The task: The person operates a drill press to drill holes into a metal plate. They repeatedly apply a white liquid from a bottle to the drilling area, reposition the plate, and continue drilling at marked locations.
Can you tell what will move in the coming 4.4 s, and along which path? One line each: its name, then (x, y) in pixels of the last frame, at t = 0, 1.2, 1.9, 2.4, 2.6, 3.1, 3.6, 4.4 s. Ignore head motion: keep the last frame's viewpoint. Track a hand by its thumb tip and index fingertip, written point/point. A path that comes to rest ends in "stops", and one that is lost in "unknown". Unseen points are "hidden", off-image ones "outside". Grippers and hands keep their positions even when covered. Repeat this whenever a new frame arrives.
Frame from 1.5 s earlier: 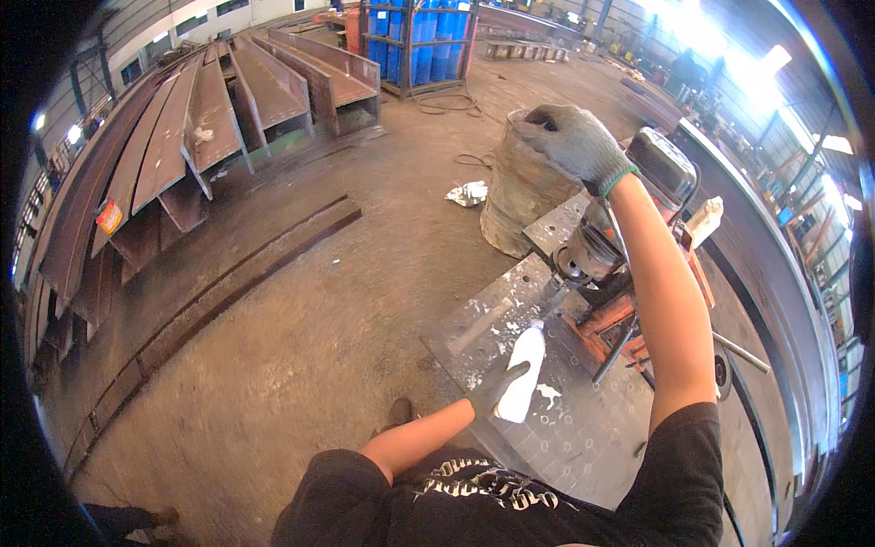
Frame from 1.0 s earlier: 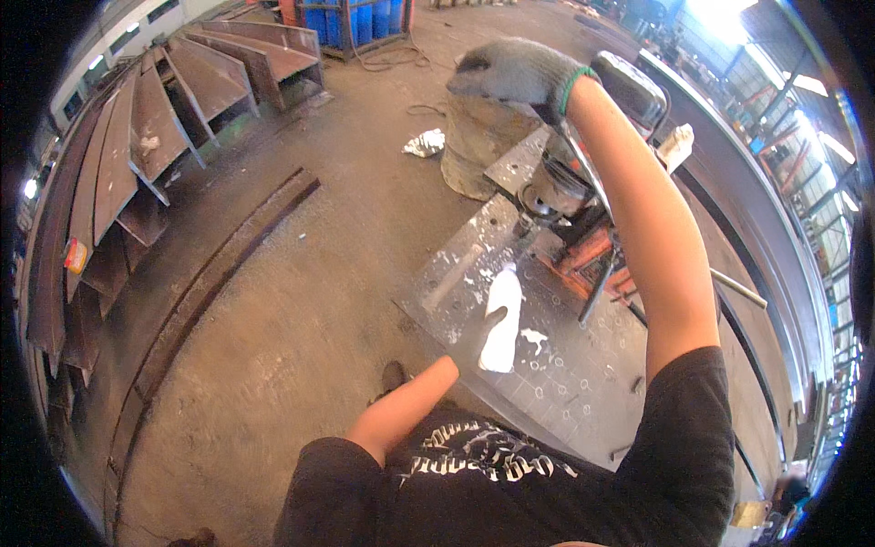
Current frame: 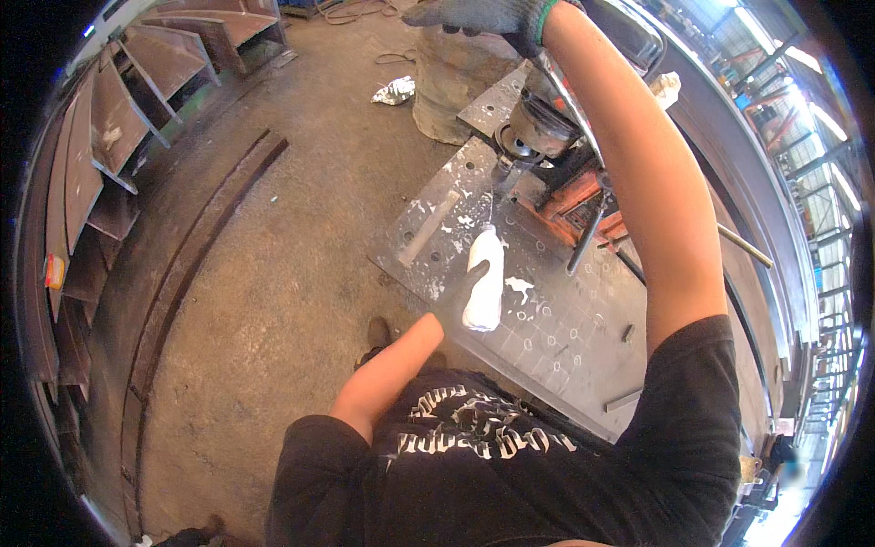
white plastic squeeze bottle: (483, 280) (484, 280) (504, 267) (502, 290) (503, 291) (503, 291) (500, 297) (450, 278)
three-spoke metal drill feed handle: (580, 120) (561, 99) (640, 184) (600, 149) (600, 136) (598, 125) (590, 120) (572, 118)
left hand: (487, 260)/(494, 260) (488, 263)/(494, 263) (506, 294)/(499, 257) (491, 315)/(502, 275) (480, 263)/(483, 224) (527, 7)/(534, 25) (526, 12)/(517, 43) (526, 8)/(529, 33)
right hand: (413, 13)/(441, 5) (407, 21)/(428, 9) (392, 34)/(423, 25) (412, 16)/(441, 16) (448, 12)/(470, 4) (570, 210)/(576, 191) (474, 306)/(516, 291) (433, 287)/(440, 281)

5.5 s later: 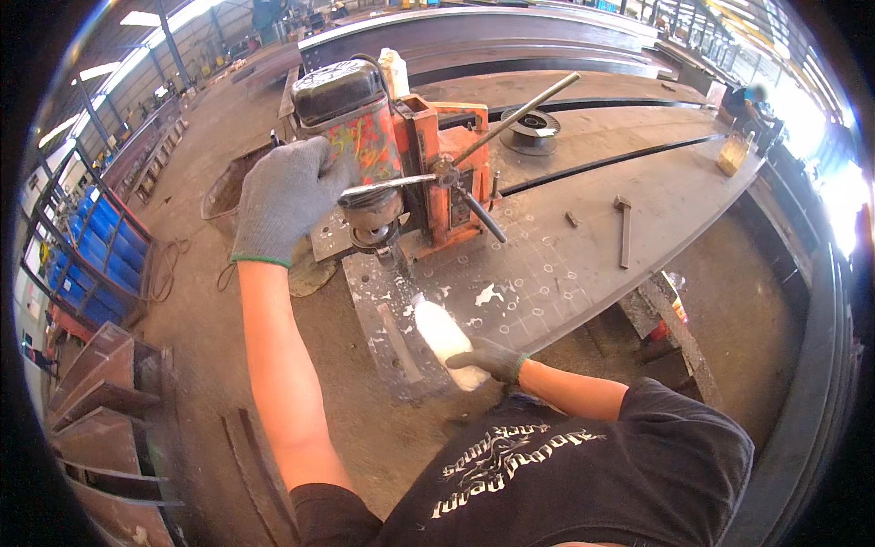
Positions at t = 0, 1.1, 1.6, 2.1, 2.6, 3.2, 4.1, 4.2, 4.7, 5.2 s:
three-spoke metal drill feed handle: (413, 179) (402, 179) (400, 181) (406, 181) (417, 177) (420, 177) (411, 178) (408, 180) (395, 187) (390, 189)
left hand: (349, 162)/(316, 172) (334, 188)/(318, 182) (336, 193)/(315, 184) (321, 205)/(294, 200) (314, 204)/(293, 195) (320, 208)/(298, 199) (324, 209)/(297, 208) (329, 207)/(303, 207) (338, 201)/(313, 198) (340, 199)/(317, 196)

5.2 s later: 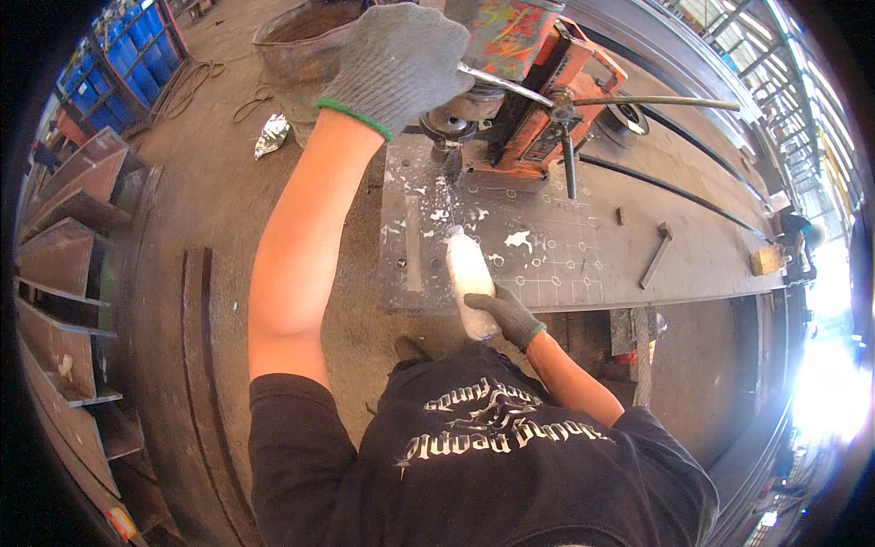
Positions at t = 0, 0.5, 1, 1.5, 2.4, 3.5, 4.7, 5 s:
white plastic squeeze bottle: (470, 283) (471, 284) (472, 276) (466, 282) (472, 278) (492, 263) stops
three-spoke metal drill feed handle: (525, 92) (523, 94) (522, 93) (521, 94) (523, 97) (489, 95) (477, 97) (466, 98)
left hand: (464, 70)/(436, 53) (464, 74)/(436, 55) (440, 71)/(416, 65) (454, 77)/(425, 58) (435, 47)/(370, 63) (365, 77)/(344, 58) (372, 51)/(322, 75) (344, 78)/(320, 74)
right hand: (467, 298)/(466, 288) (467, 297)/(466, 288) (467, 291)/(465, 279) (463, 294)/(461, 288) (473, 294)/(464, 280) (494, 276)/(480, 266) stops

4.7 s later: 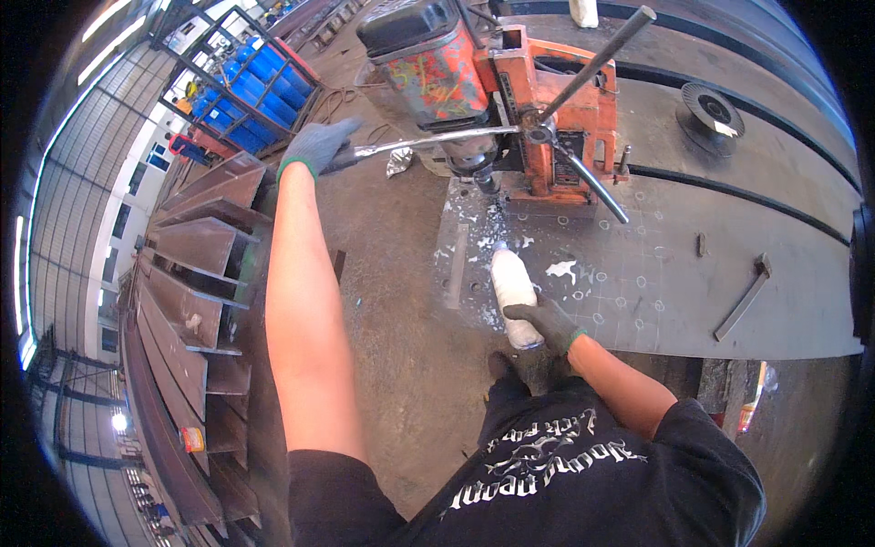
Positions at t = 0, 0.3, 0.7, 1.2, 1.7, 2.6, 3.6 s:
left hand: (360, 124)/(343, 143) (357, 144)/(346, 141) (354, 129)/(350, 150) (357, 134)/(349, 154) (352, 134)/(335, 160) (351, 133)/(341, 155) (355, 141)/(353, 144)

